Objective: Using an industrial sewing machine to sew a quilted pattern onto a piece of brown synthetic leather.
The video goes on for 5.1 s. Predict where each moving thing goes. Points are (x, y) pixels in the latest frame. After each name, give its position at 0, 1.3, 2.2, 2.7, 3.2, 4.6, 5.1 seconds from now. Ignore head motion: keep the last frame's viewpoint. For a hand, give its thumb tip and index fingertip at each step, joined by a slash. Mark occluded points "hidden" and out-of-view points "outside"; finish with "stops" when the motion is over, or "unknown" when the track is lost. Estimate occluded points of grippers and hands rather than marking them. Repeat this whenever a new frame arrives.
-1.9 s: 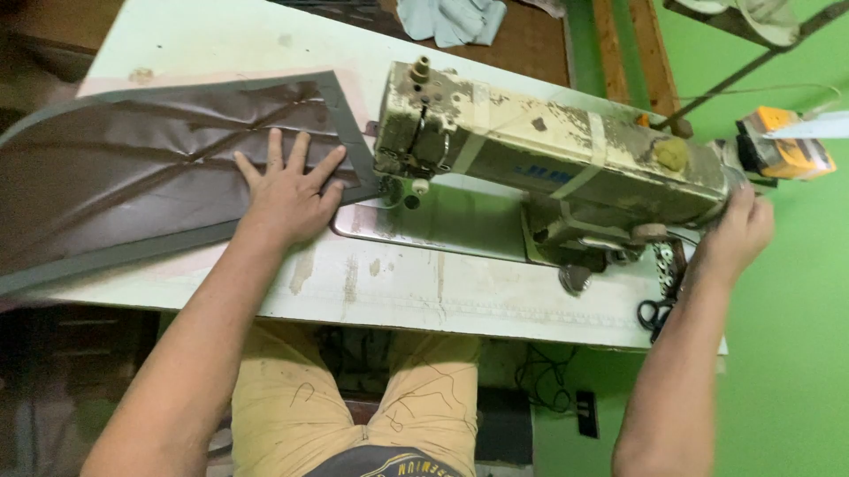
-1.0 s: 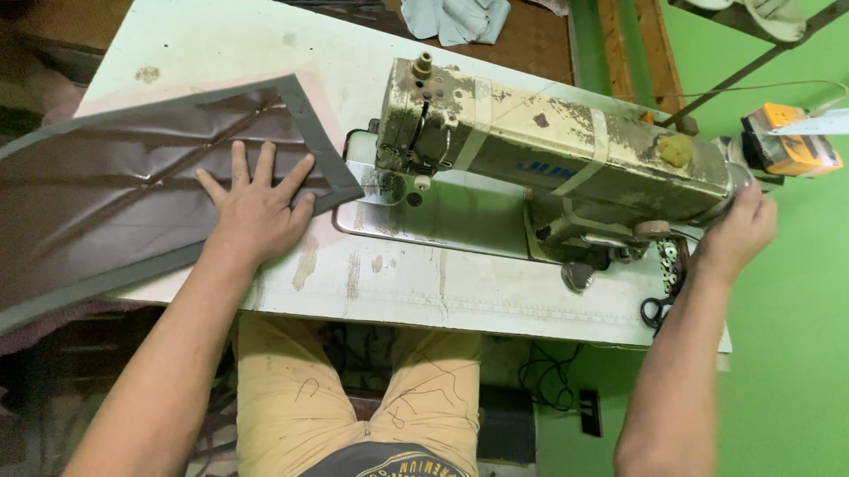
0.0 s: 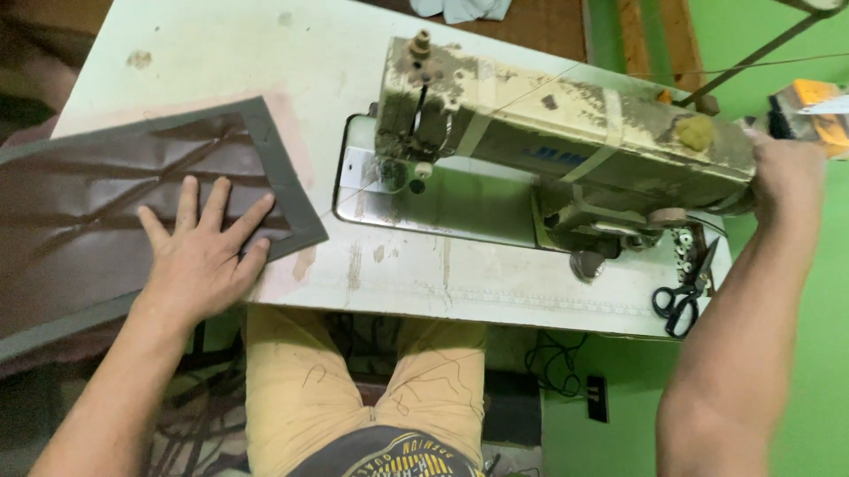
brown quilted synthetic leather panel: (106, 223) (34, 260) (42, 259) (92, 247) (95, 243) (192, 333) (195, 331)
black scissors: (690, 291) (690, 314) (335, 325) (651, 326) (685, 297) (663, 299) (663, 299)
left hand: (268, 236)/(270, 196) (243, 265)/(247, 270) (254, 270)/(254, 267) (321, 288)/(315, 287) (249, 263)/(266, 225) (336, 287)/(329, 249) (338, 285)/(332, 248)
right hand: (764, 144)/(761, 169) (708, 312)/(694, 310) (357, 343)/(354, 312) (631, 341)/(654, 331) (669, 313)/(680, 327) (407, 177)/(416, 174) (388, 189)/(389, 187)

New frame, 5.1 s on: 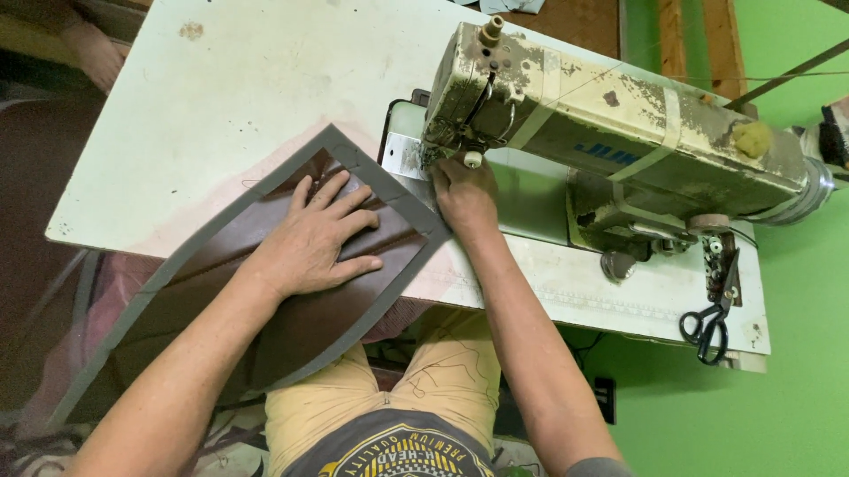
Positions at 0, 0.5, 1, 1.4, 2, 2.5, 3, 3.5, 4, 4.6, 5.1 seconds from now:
brown quilted synthetic leather panel: (245, 298) (262, 266) (275, 252) (283, 249) (289, 246) (293, 244) (287, 246) (284, 250) stops
left hand: (382, 265)/(377, 228) (406, 222)/(404, 178) (405, 215)/(411, 172) (412, 200)/(418, 159) (412, 197)/(416, 151) (411, 224)/(419, 194) (408, 242)/(401, 206) (405, 245)/(375, 188) (403, 258)/(373, 186) (402, 258)/(388, 191) (400, 257)/(401, 206)
right hand: (429, 175)/(430, 172) (446, 195)/(443, 188) (440, 210)/(430, 188) (442, 194)/(434, 175) (444, 190)/(436, 167) (453, 209)/(447, 182) (685, 266)/(678, 260) (610, 265)/(627, 260) (440, 193)/(430, 182) (436, 246)/(417, 227) (457, 227)/(440, 197)

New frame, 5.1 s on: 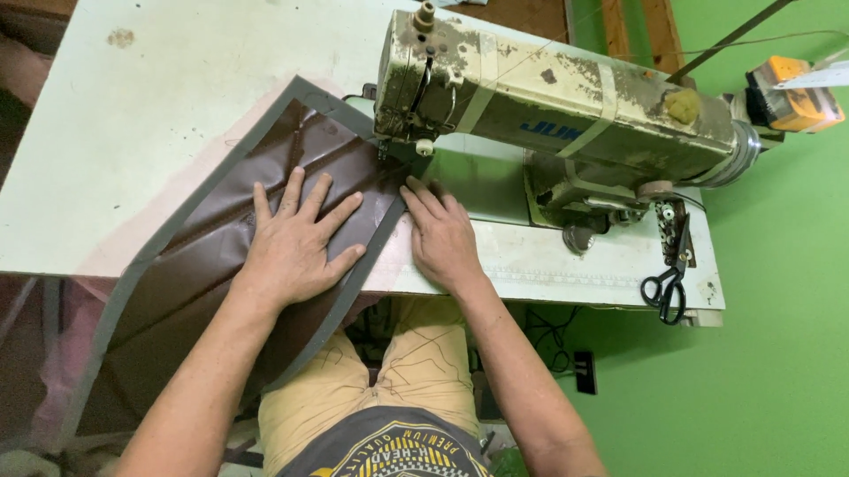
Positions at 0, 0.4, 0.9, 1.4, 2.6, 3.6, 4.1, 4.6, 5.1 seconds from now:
brown quilted synthetic leather panel: (241, 258) (240, 258) (236, 233) (237, 220) (237, 232) (238, 238) (234, 241) (236, 250) (260, 250)
left hand: (364, 252)/(360, 201) (361, 248)/(357, 195) (361, 227)/(357, 169) (367, 207)/(357, 149) (307, 218)/(291, 152) (359, 207)/(356, 144) (359, 206)/(353, 142) (364, 204)/(354, 142) (369, 209)/(356, 152)
right hand: (418, 217)/(399, 189) (414, 212)/(397, 184) (415, 195)/(400, 166) (415, 167)/(407, 148) (418, 150)/(423, 158) (744, 160)/(720, 172) (756, 148)/(743, 152) (734, 175)/(717, 178) (562, 272)/(535, 283)

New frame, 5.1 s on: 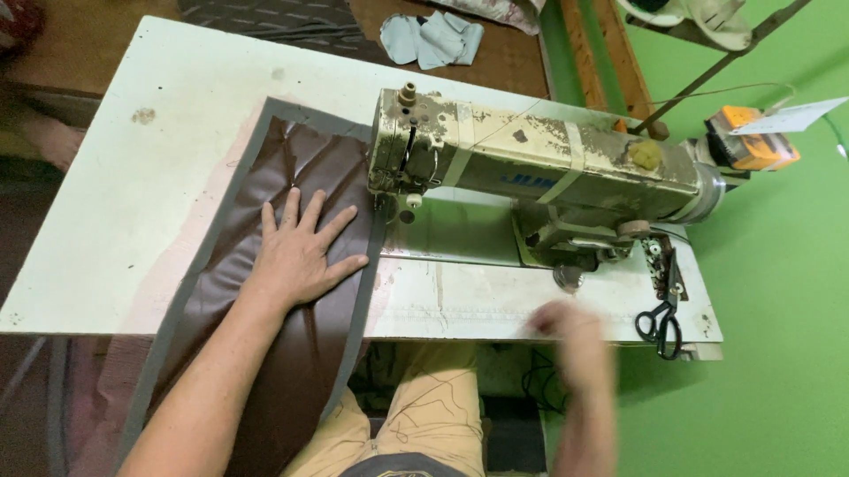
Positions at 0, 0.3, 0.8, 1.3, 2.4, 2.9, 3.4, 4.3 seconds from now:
brown quilted synthetic leather panel: (265, 302) (275, 312) (333, 318) (344, 317) (337, 312) (337, 304) (336, 301) (346, 284)
left hand: (367, 259)/(355, 206) (374, 260)/(356, 209) (369, 248)/(360, 220) (386, 262)/(372, 214) (379, 258)/(367, 206) (365, 271)/(364, 225) (376, 329)/(380, 278) (382, 320)/(363, 250)
right hand: (553, 311)/(529, 323) (354, 390)/(350, 359) (429, 372)/(443, 318) (405, 261)/(398, 236) (389, 247)/(382, 228) (388, 242)/(382, 221) (394, 256)/(389, 230) (395, 218)/(392, 202)

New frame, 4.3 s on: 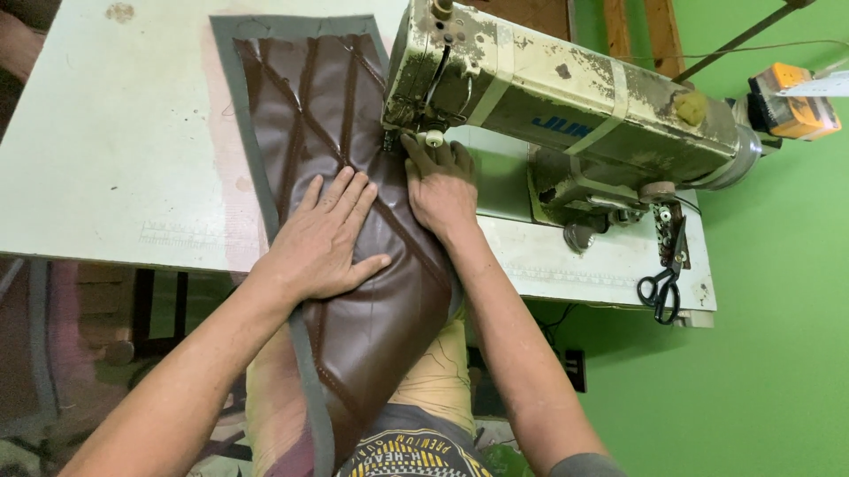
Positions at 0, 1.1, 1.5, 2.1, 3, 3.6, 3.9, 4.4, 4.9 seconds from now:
brown quilted synthetic leather panel: (352, 225) (380, 250) (380, 251) (381, 248) (372, 245) (371, 239) (372, 236) (373, 227) (379, 207)
left hand: (389, 265)/(372, 190) (392, 275)/(393, 227) (391, 280)/(394, 236) (391, 282)/(391, 237) (386, 304)/(365, 221) (384, 304)/(365, 223) (386, 307)/(365, 222) (385, 296)/(364, 215) (385, 277)/(360, 199)
right hand: (407, 159)/(403, 141) (473, 330)/(489, 334) (584, 242)/(614, 224) (430, 203)/(418, 175) (411, 285)/(381, 265) (416, 278)/(424, 240) (417, 276)/(427, 238) (418, 270)/(431, 233) (427, 255)/(442, 219)

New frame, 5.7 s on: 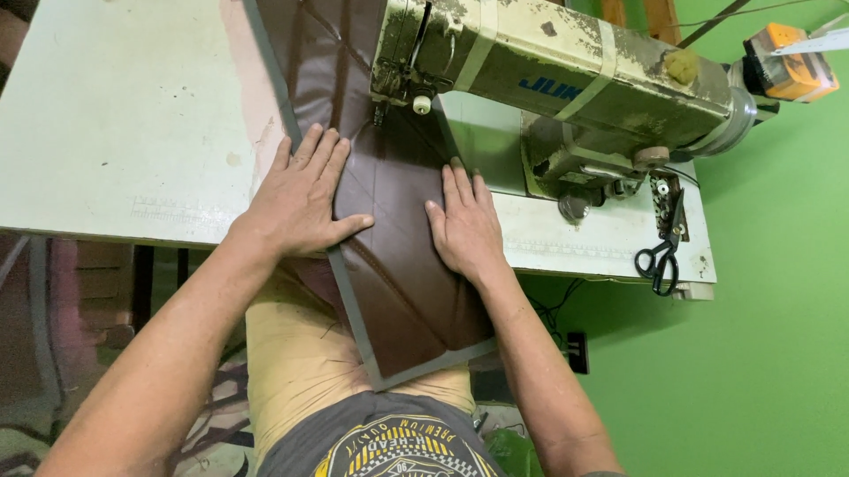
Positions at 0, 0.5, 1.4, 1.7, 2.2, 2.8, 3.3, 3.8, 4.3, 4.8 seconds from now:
brown quilted synthetic leather panel: (379, 156) (380, 141) (386, 128) (389, 127) (389, 122) (394, 122) (391, 120) (391, 126) (391, 122) (398, 124)
left hand: (375, 225)/(344, 147) (373, 221)/(340, 138) (371, 205)/(339, 131) (368, 190)/(337, 119) (371, 176)/(363, 120) (371, 312)/(388, 236) (384, 275)/(391, 264) (386, 274)/(391, 269) (390, 296)/(395, 272) (363, 171)/(353, 135)
right hand: (429, 206)/(446, 172) (432, 192)/(448, 160) (433, 157)/(455, 185) (438, 154)/(455, 125) (431, 147)/(448, 109) (557, 210)/(574, 201) (400, 163)/(381, 137) (394, 223)/(371, 206) (406, 220)/(416, 184) (406, 221)/(416, 182)

